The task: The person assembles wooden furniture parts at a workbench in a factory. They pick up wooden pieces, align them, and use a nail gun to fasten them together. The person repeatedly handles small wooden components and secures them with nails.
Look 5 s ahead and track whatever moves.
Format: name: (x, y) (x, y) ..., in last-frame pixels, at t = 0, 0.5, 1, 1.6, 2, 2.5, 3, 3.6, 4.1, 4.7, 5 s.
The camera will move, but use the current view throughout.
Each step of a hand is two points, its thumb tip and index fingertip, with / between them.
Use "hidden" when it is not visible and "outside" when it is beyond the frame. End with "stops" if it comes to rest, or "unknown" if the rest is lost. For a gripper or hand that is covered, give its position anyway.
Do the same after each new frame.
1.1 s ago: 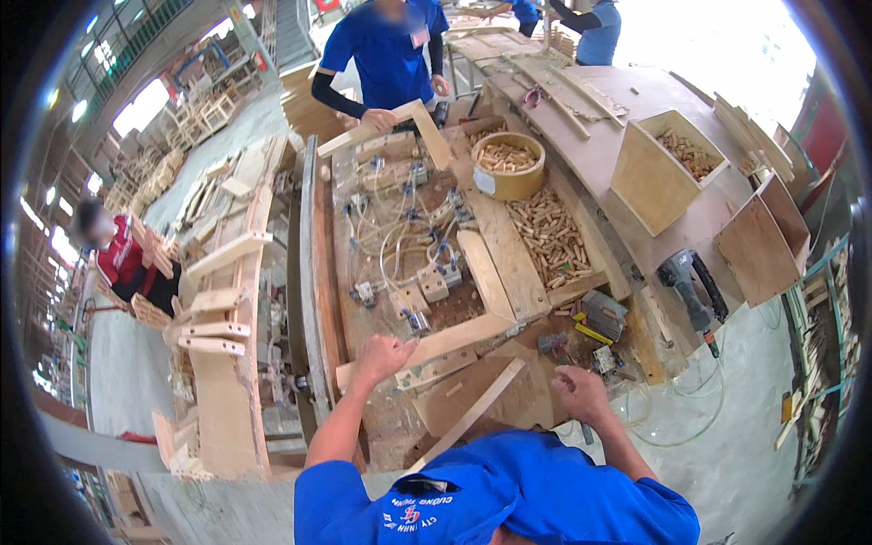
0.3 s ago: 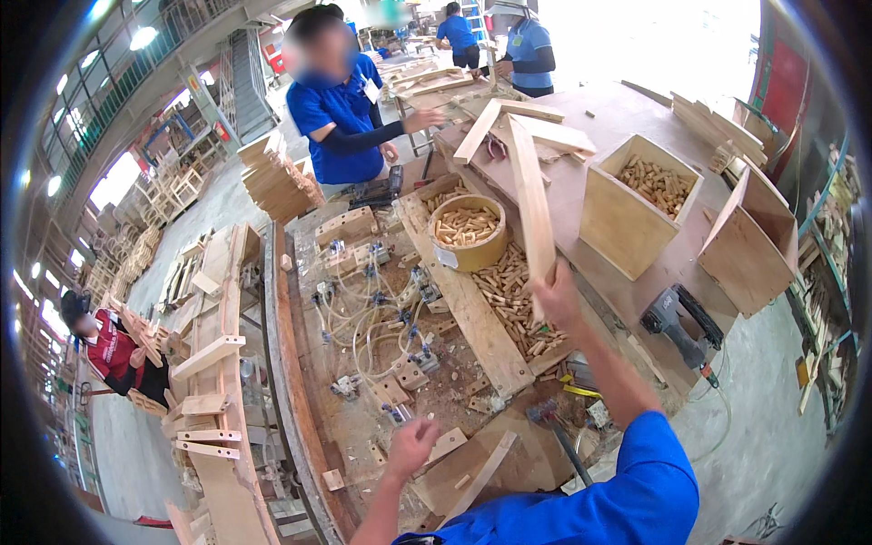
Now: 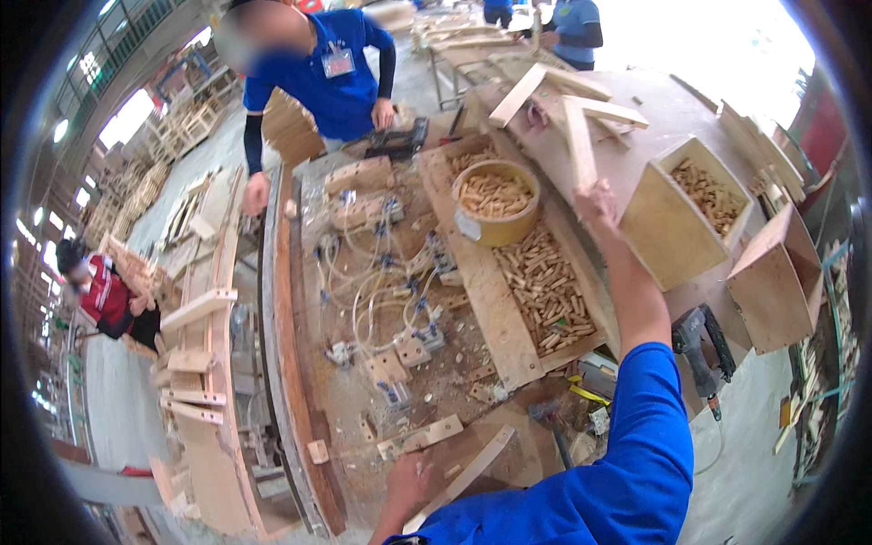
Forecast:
L-shaped wooden assembly: (579, 136) (585, 153) stops
long wooden rail: (470, 471) (469, 471) (465, 474) (483, 451) (483, 454) (487, 453) (487, 456) (458, 433) (477, 444) (493, 475) (442, 489)
short wooden piece with holes: (188, 361) (188, 361) (188, 361) (188, 361) (188, 361) (188, 361) (188, 361) (188, 361) (188, 361) (198, 349) (191, 340)
small wooden dowel: hidden hidden (474, 457) (518, 419) (512, 426) hidden hidden hidden hidden hidden hidden
left hand: (437, 461)/(425, 450) (457, 457)/(444, 445) (464, 467)/(459, 459) (479, 476)/(468, 454) (476, 476)/(468, 460) (476, 477)/(472, 462) (480, 474)/(477, 452) (461, 471)/(450, 443) (200, 413)/(195, 404) (211, 349)/(211, 329) (194, 357)/(184, 333)
right hand: (593, 183)/(614, 181) (545, 377)/(543, 364) (489, 467)/(489, 456) (520, 420)/(522, 415) (510, 427)/(515, 423) (498, 410)/(497, 401) (476, 432)/(465, 408) (458, 451)/(452, 422) (479, 443)/(496, 406) (471, 466)/(517, 429) (424, 462)/(439, 428)

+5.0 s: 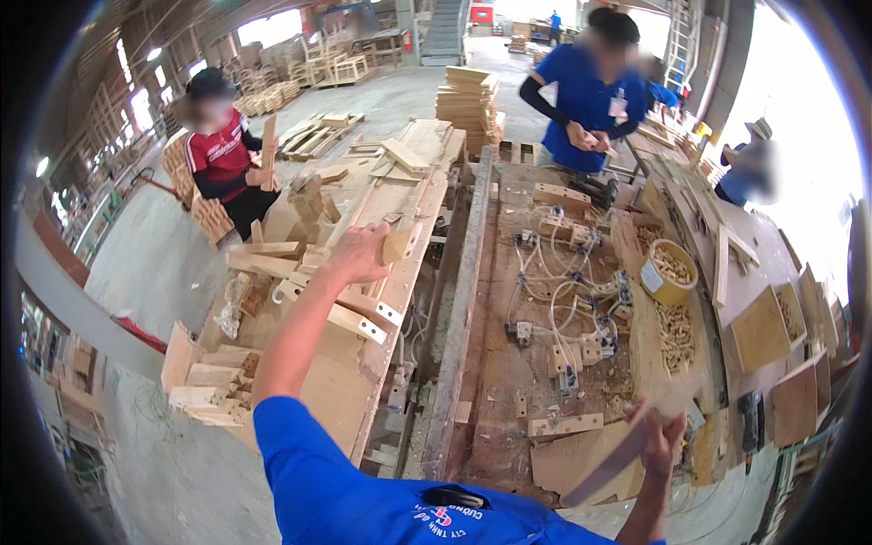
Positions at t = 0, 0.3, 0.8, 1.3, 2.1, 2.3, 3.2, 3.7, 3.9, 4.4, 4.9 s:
long wooden rail: (624, 455) (637, 413) (712, 465) (709, 427) (563, 402) (561, 409) (550, 407) (551, 407) (554, 409) (560, 409) (561, 409)
short wooden piece with holes: (387, 247) (514, 310) (654, 405) (698, 332) (631, 361) (627, 358) (634, 367) (633, 358) stops
left hand: (382, 265)/(388, 235) (508, 346)/(525, 282) (639, 432)/(686, 379) (687, 372)/(736, 323) (538, 416)/(544, 388) (537, 421)/(539, 394) (514, 413)/(521, 401) (530, 371)/(518, 351) (526, 335)/(515, 322) (522, 341)/(513, 330) (527, 334)/(523, 333)
right hand: (647, 418)/(660, 394) (609, 402)/(619, 371) (693, 448)/(699, 421) (719, 386)/(713, 371) (604, 400)/(589, 402) (587, 416)/(586, 411) (590, 429)/(599, 390) (592, 428)/(602, 394) stops

